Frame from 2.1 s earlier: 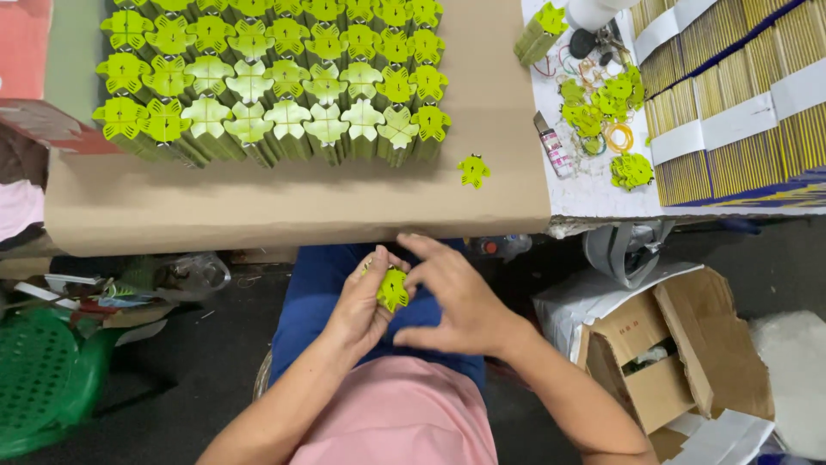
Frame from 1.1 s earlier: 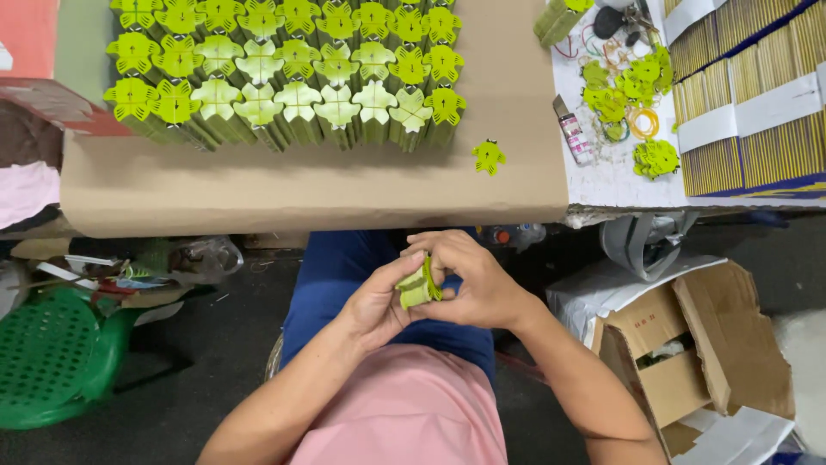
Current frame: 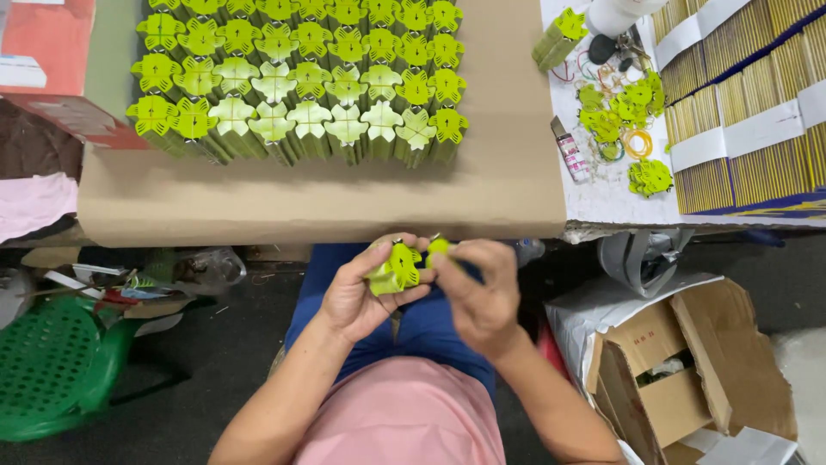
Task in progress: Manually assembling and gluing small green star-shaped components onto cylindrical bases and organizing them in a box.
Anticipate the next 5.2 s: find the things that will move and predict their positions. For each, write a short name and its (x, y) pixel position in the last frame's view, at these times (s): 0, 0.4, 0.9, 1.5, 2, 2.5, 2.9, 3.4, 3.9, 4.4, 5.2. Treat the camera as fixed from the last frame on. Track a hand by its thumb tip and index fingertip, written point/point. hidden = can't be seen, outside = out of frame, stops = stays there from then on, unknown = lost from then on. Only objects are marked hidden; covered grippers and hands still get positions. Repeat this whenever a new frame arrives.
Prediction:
thick stack of green star-shaped cutouts: (395, 270) (398, 271) (516, 209) (515, 178) (518, 177) (526, 180) (520, 170) (518, 180) (516, 173) (520, 172) (523, 174)
left hand: (382, 244)/(411, 237) (402, 272)/(424, 242) (492, 259)/(490, 169) (500, 210)/(507, 155) (499, 199)/(510, 156) (506, 196)/(521, 157) (506, 201)/(502, 149) (500, 212)/(499, 156) (505, 197)/(501, 146) (507, 198)/(507, 148) (510, 199)/(511, 152)
right hand: (446, 274)/(437, 256) (444, 308)/(438, 262) (512, 232)/(522, 192) (508, 208)/(537, 153) (509, 200)/(523, 159) (517, 197)/(536, 155) (512, 195)/(533, 162) (509, 200)/(534, 158) (508, 194)/(532, 157) (509, 197)/(536, 160) (515, 198)/(543, 159)

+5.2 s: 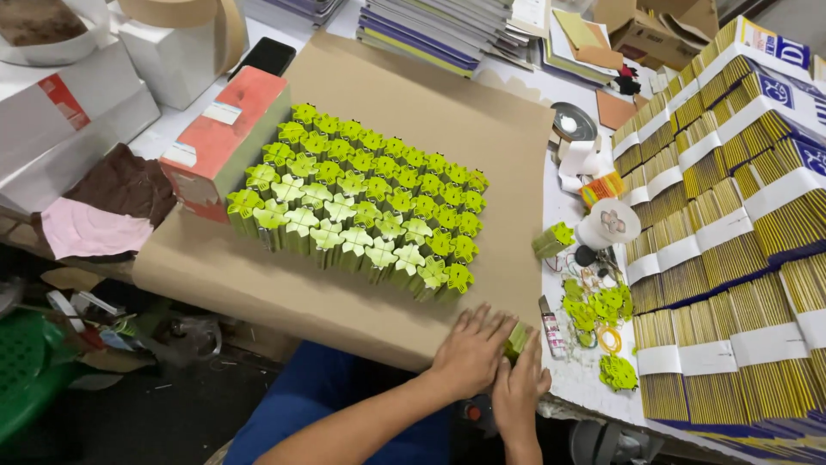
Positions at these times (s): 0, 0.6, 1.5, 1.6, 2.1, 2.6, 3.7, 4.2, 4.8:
thick stack of green star-shaped cutouts: (518, 340) (516, 339) (515, 338) (514, 339) (517, 347) (525, 351) (510, 340) (555, 397) (547, 399)
single green star-shaped cutout: hidden hidden hidden hidden hidden hidden (523, 323) (515, 336) (505, 353)
left hand: (504, 359)/(512, 318) (503, 356)/(510, 319) (502, 355)/(506, 318) (500, 353)/(505, 317) (500, 359)/(507, 316) (500, 365)/(515, 325) (493, 359)/(506, 319) (513, 330)/(523, 312) (475, 377)/(488, 370)
right hand: (507, 360)/(536, 332) (502, 354)/(538, 334) (503, 353)/(533, 334) (501, 352)/(532, 333) (518, 361)/(530, 325) (511, 368)/(547, 346) (498, 358)/(530, 336) (551, 402)/(570, 388) (543, 410)/(554, 391)

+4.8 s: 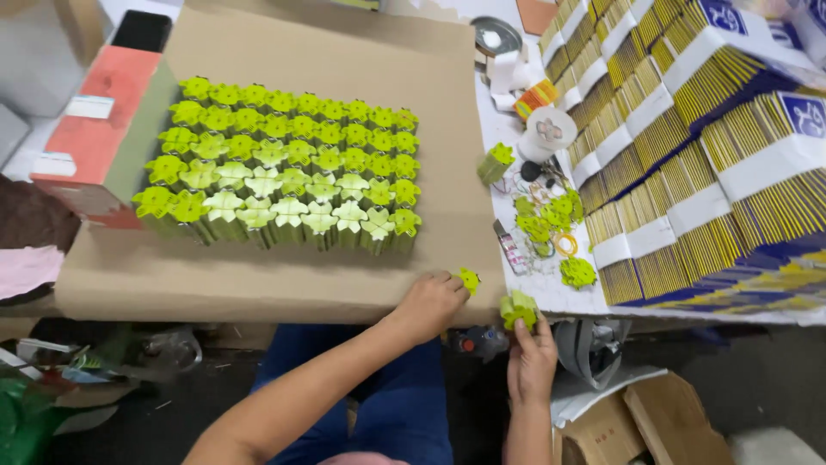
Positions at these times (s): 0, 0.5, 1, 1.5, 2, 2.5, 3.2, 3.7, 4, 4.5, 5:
thick stack of green star-shaped cutouts: (519, 310) (511, 330) (473, 331) (479, 273) (474, 264) (476, 258) (477, 266) (479, 264) (482, 268) (474, 266) (476, 264)
left hand: (447, 310)/(458, 301) (456, 313)/(468, 297) (460, 340)/(473, 317) (476, 288)/(473, 257) (467, 292)/(467, 242) (459, 280)/(464, 238) (465, 280)/(465, 241) (465, 284)/(467, 242) (469, 285)/(463, 241) (465, 284)/(470, 241) (464, 285)/(464, 245)
right hand: (517, 321)/(524, 300) (516, 342)/(515, 324) (479, 331)/(482, 309) (478, 296)/(484, 262) (471, 287)/(491, 245) (476, 275)/(487, 229) (470, 282)/(486, 258) (476, 284)/(497, 255) (487, 285)/(498, 247) (472, 285)/(493, 243) (475, 285)/(495, 247)

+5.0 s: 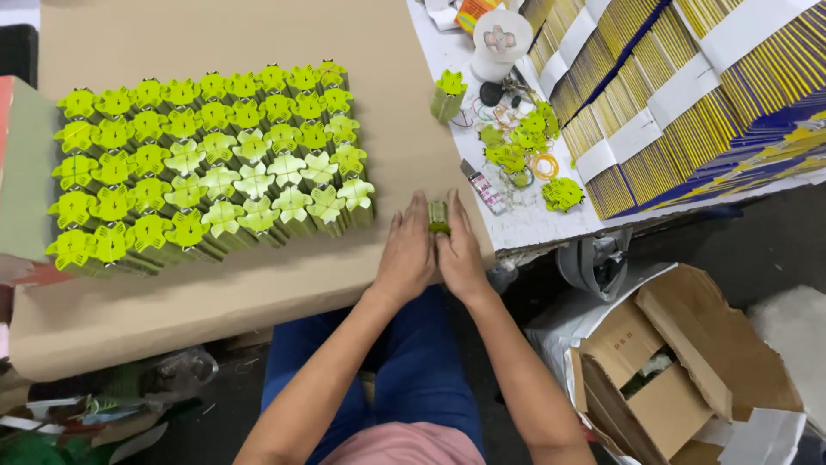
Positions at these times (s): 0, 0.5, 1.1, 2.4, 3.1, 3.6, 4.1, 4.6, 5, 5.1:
thick stack of green star-shaped cutouts: (438, 216) (439, 221) (439, 218) (437, 226) (441, 219) (445, 227) (405, 295) (411, 356) (395, 348) (409, 334)
left hand: (430, 241)/(419, 198) (435, 249)/(424, 199) (431, 237)/(420, 194) (427, 242)/(420, 196) (437, 255)/(430, 203) (430, 252)/(430, 202) (426, 302)/(412, 251) (422, 370)/(434, 316) (416, 350)/(419, 301) (410, 347)/(416, 290)
right hand: (441, 238)/(453, 192) (441, 244)/(451, 198) (443, 240)/(454, 229) (454, 242)/(450, 233) (443, 248)/(457, 200) (443, 248)/(450, 212) (418, 314)/(444, 268) (421, 377)/(416, 328) (411, 379)/(430, 321) (404, 359)/(428, 314)

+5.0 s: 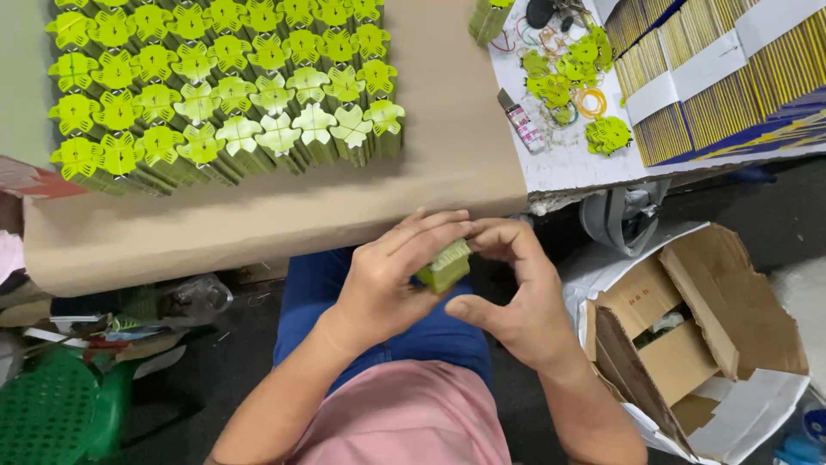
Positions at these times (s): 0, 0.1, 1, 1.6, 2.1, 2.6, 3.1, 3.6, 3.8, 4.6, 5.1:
thick stack of green star-shaped cutouts: (445, 265) (457, 254) (481, 143) (481, 147) (477, 151) (443, 155) (424, 152) (415, 150) (425, 150) stops
small loose bunch of green cutouts: (608, 134) (608, 134) (608, 134) (608, 134) (608, 134) (608, 134) (608, 134) (608, 134) (608, 134) (599, 151) (595, 154)
left hand: (455, 277)/(465, 225) (446, 275)/(463, 212) (461, 187)/(449, 108) (473, 177)/(473, 123) (464, 173)/(464, 128) (391, 201)/(382, 176) (367, 219)/(359, 197) (364, 230)/(355, 207) (339, 234)/(329, 212) (391, 257)/(387, 234) (456, 260)/(459, 239)
right hand: (450, 305)/(472, 249) (440, 287)/(468, 243) (487, 158)/(501, 125) (477, 174)/(501, 122) (476, 173)/(493, 128) (455, 154)/(452, 151) (433, 147)/(431, 149) (429, 143)/(438, 131) (530, 116)/(544, 100) (592, 159)/(608, 142) (589, 161)/(602, 142)

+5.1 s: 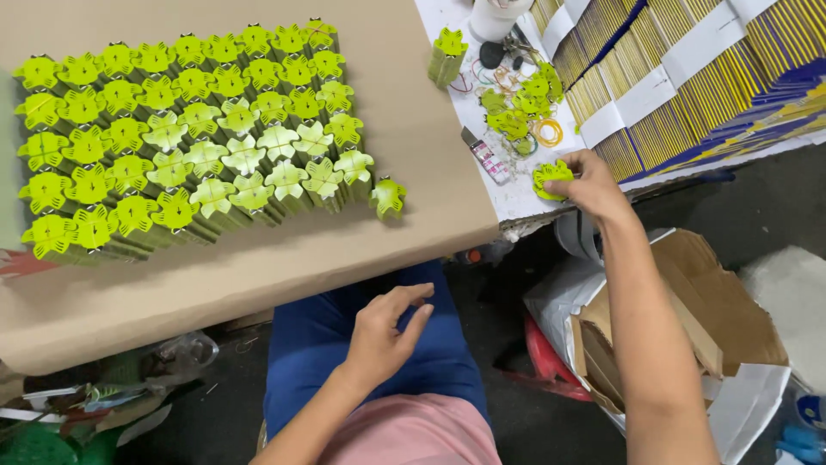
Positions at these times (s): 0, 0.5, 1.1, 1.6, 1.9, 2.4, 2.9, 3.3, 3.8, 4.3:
small loose bunch of green cutouts: (552, 180) (550, 178) (493, 192) (491, 188) (491, 188) (487, 185) (489, 192) (483, 203) (471, 204) (467, 202)
left hand: (427, 307)/(427, 286) (465, 272)/(466, 250) (473, 212)/(471, 172) (471, 200)/(458, 162) (464, 209)/(468, 174) (462, 195)/(461, 182) (467, 212)/(471, 197) (459, 222)/(463, 203) (453, 220)/(458, 204) (441, 211)/(451, 207)
right hand: (548, 187)/(558, 166) (543, 188)/(553, 158) (481, 213)/(483, 169) (485, 201)/(489, 180) (478, 205)/(491, 167) (478, 198)/(485, 170) (493, 207)/(500, 180) (487, 213)/(495, 183) (482, 227)/(474, 208) (471, 223)/(480, 208)

